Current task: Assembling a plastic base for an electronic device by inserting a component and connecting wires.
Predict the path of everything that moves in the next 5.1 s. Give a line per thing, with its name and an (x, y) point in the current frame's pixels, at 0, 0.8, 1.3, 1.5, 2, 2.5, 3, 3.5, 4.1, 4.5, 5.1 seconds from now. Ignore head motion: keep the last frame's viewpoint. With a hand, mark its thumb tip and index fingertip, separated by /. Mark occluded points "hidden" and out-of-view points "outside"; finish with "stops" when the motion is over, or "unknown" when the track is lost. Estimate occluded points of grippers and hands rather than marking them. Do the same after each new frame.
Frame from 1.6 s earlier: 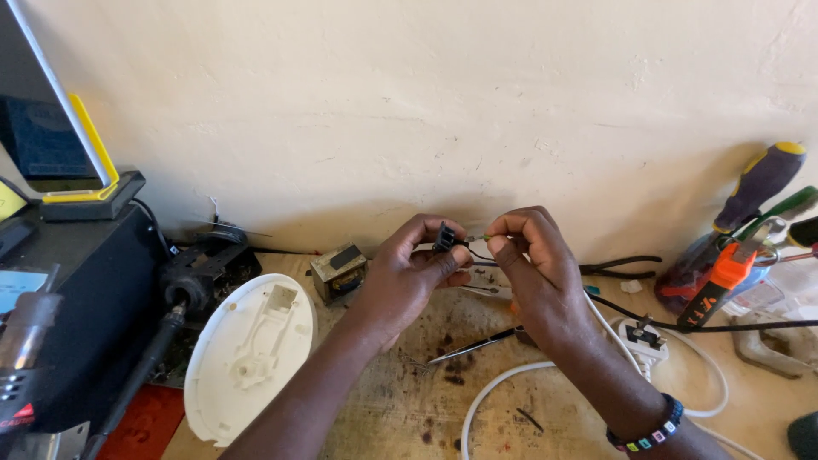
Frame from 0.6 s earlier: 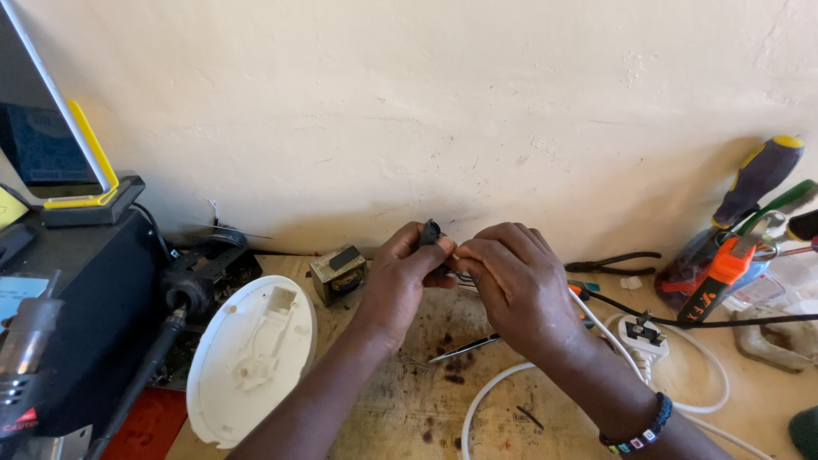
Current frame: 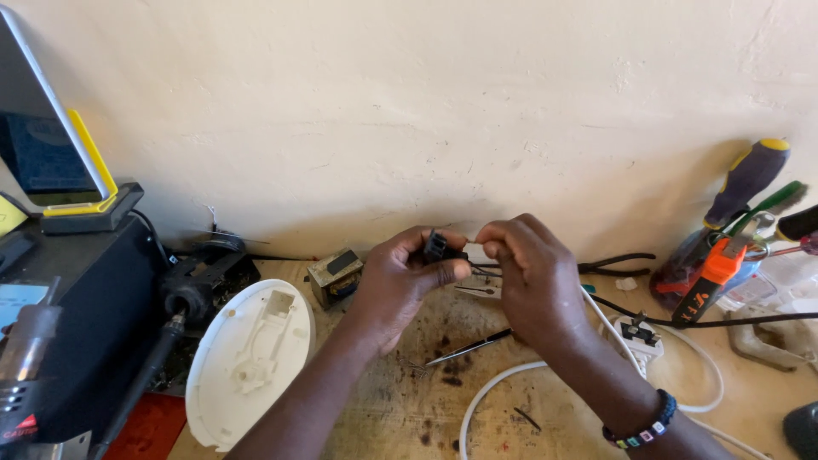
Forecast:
black plastic connector: (437, 248) (446, 257) (448, 258) (448, 255) (444, 254) (441, 253) (443, 254) (441, 248) (425, 235) (436, 236) (451, 252)
metal tweezers: (470, 346) (470, 346) (470, 346) (470, 346) (470, 346) (470, 346) (470, 346) (470, 346) (446, 348) (473, 305) (533, 228)
white power cord with plug: (613, 335) (601, 325) (601, 333) (599, 332) (597, 339) (600, 340) (598, 337) (595, 326) (590, 328) (514, 370) (516, 367)
left hand: (470, 268)/(460, 242) (462, 276)/(457, 241) (459, 281)/(455, 241) (460, 282)/(456, 241) (460, 280)/(450, 241) (454, 274)/(445, 236) (456, 275)/(448, 239) (452, 267)/(447, 232) (436, 245)/(437, 223) (441, 259)/(438, 217) (458, 273)/(456, 236)
right hand: (493, 238)/(481, 239) (488, 253)/(476, 263) (483, 264)/(472, 270) (484, 260)/(470, 265) (479, 258)/(468, 262) (473, 260)/(472, 262) (473, 263)/(474, 265) (469, 255)/(471, 253) (492, 349)/(474, 348) (463, 300)/(448, 234) (504, 236)/(501, 233)

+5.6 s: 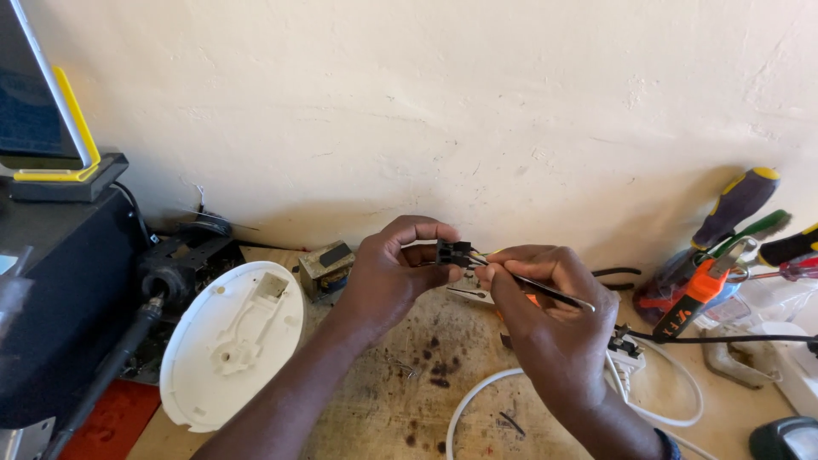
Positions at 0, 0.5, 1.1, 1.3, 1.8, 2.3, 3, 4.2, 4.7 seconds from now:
metal tweezers: (537, 286) (529, 295) (520, 304) (520, 307) (520, 315) (517, 331) (512, 330) (518, 298) (516, 298)
white power cord with plug: (615, 373) (612, 365) (607, 353) (609, 354) (614, 353) (615, 353) (614, 350) (601, 362) (600, 363)
left hand: (461, 274)/(456, 240) (461, 275)/(458, 241) (462, 277)/(464, 242) (462, 280)/(464, 244) (463, 282)/(462, 246) (458, 276)/(460, 246) (451, 280)/(464, 247) (452, 254)/(447, 241) (454, 257)/(444, 240)
right hand: (492, 265)/(503, 275) (486, 268)/(497, 278) (484, 273)/(484, 284) (486, 278)/(492, 296) (489, 283)/(495, 289) (476, 296)/(485, 302) (472, 297)/(477, 301) (477, 268)/(466, 246) (476, 268)/(465, 250)

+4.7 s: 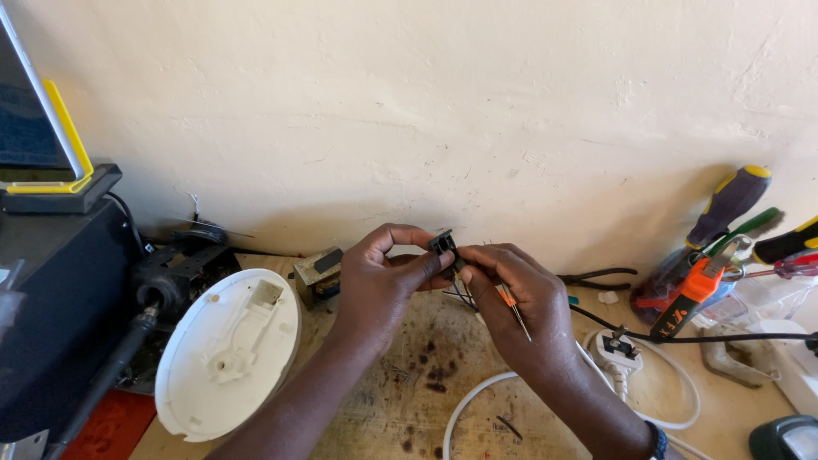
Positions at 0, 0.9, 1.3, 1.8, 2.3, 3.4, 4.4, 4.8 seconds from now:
black plastic connector: (444, 247) (445, 260) (445, 261) (445, 261) (446, 262) (424, 245) (460, 273) (462, 262)
round white plastic base: (227, 353) (227, 353) (227, 353) (227, 353) (227, 353) (227, 353) (237, 357) (261, 363)
metal tweezers: (509, 300) (520, 302) (543, 304) (517, 309) (510, 318) hidden hidden hidden
white power cord with plug: (593, 364) (596, 367) (605, 378) (597, 371) (594, 370) (581, 384) (530, 382) (554, 393)
left hand: (446, 260)/(437, 244) (445, 261)/(434, 231) (444, 263)/(433, 236) (437, 267)/(439, 236) (437, 267)/(440, 237) (428, 249)/(412, 212) (262, 281)/(290, 262) (268, 280)/(283, 276)
right hand: (468, 271)/(457, 253) (477, 267)/(464, 252) (502, 278)/(509, 263) (459, 285)/(466, 278) (460, 290)/(458, 283) (465, 232)/(451, 229) (473, 265)/(453, 253) (478, 255)/(458, 239)

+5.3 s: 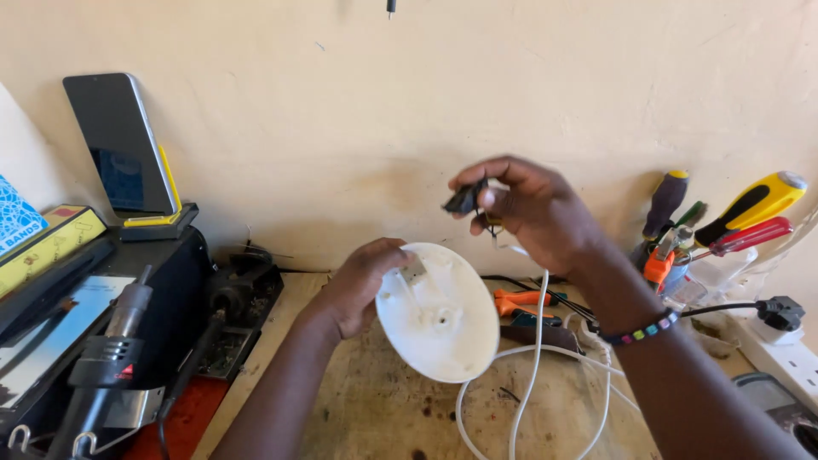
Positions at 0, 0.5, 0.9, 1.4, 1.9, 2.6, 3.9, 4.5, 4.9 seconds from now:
black plastic connector: (465, 198) (475, 194) (447, 199) (484, 187) (438, 224) (402, 262) (414, 255) stops
round white plastic base: (437, 313) (457, 297) (447, 261) (442, 284) (445, 286) (412, 276) (430, 279) stops
white power cord with plug: (537, 348) (524, 343) (500, 341) (502, 342) (491, 349) (526, 309) (530, 306) (529, 309) (501, 353)
left hand: (410, 257)/(417, 255) (412, 262)/(424, 249) (401, 260)/(407, 239) (396, 246)/(409, 240) (399, 246)/(412, 238) (373, 241)/(390, 228) (392, 255)/(405, 233) stops
right hand: (480, 195)/(465, 174) (486, 205)/(472, 167) (458, 214)/(453, 169) (492, 205)/(512, 176) (448, 240)/(458, 217) (405, 279)/(414, 263) (416, 264)/(425, 250) (416, 267)/(419, 253) (427, 260)/(415, 249)

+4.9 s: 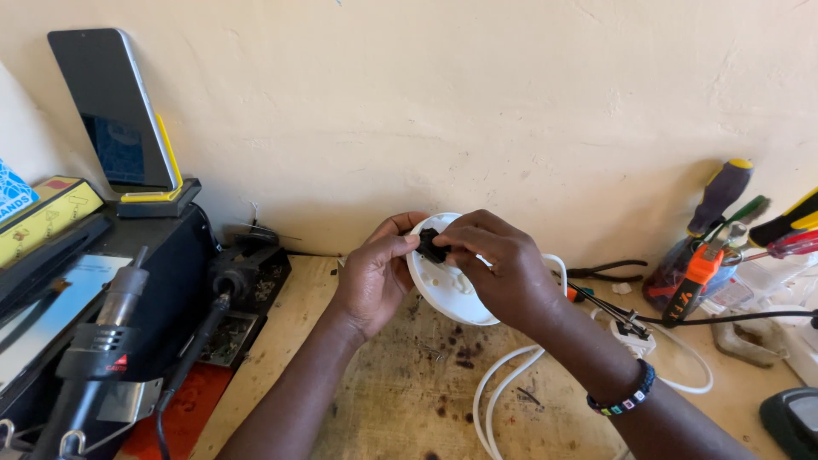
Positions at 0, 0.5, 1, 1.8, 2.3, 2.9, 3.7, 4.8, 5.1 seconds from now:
black plastic connector: (432, 245) (416, 241) (413, 237) (423, 233) (419, 232) (425, 234) (428, 238) (402, 222) (405, 222)
round white plastic base: (458, 270) (451, 266) (442, 270) (440, 274) (440, 280) (444, 284) (443, 286) (425, 262) (426, 262)
white power cord with plug: (530, 358) (540, 336) (518, 360) (533, 333) (533, 336) (536, 337) (529, 351) (532, 298) (532, 303)
left hand: (408, 241)/(421, 217) (405, 237)/(410, 219) (399, 229)/(409, 201) (422, 243)/(421, 188) (416, 237)/(417, 193) (420, 250)/(424, 198) (423, 253)/(430, 200) (400, 238)/(405, 196) (401, 237)/(409, 196)
right hand: (450, 251)/(437, 239) (480, 233)/(464, 220) (460, 273)/(449, 268) (430, 235)/(432, 229) (426, 232)/(430, 230) (443, 239)/(430, 222) (437, 263)/(449, 226) (424, 265)/(428, 245) (426, 262)/(425, 249)

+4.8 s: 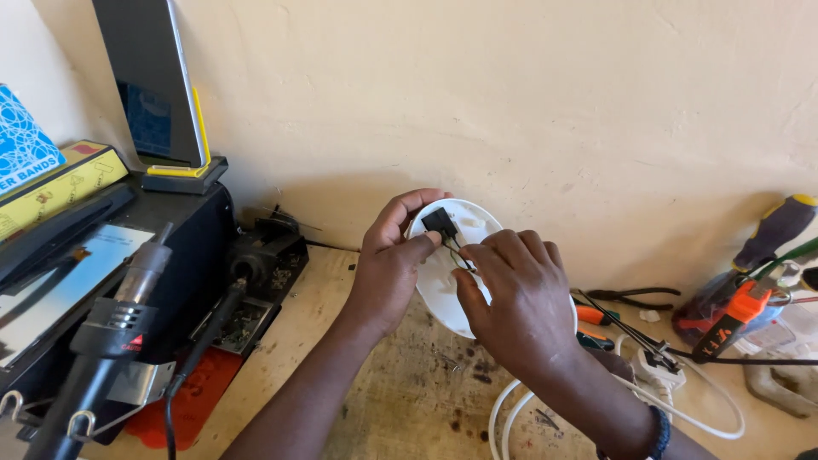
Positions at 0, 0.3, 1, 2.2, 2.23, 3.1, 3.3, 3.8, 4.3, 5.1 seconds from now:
black plastic connector: (440, 224) (443, 224) (445, 227) (458, 232) (458, 233) (462, 246) (464, 247) (467, 248) (467, 250) (470, 255)
round white plastic base: (460, 268) (461, 269) (465, 269) (473, 275) (473, 276) (481, 295) (483, 296) (483, 297) (481, 301) (482, 305)
white power cord with plug: (573, 319) (573, 325) (570, 326) (538, 384) (538, 385) (550, 381) (554, 379) (568, 360) (561, 372) (570, 362)
left hand: (436, 241)/(446, 197) (438, 239)/(449, 197) (444, 246)/(449, 201) (465, 261)/(459, 203) (465, 261)/(460, 203) (466, 279)/(472, 218) (462, 279)/(476, 218) (465, 279)/(483, 219) stops
right hand: (458, 271)/(464, 250) (462, 269)/(461, 255) (461, 278)/(451, 262) (469, 254)/(493, 245) (470, 255)/(493, 247) (461, 258)/(481, 224) (464, 258)/(483, 230) (486, 264)/(478, 233) (468, 265)/(483, 234) (501, 275)/(484, 241)

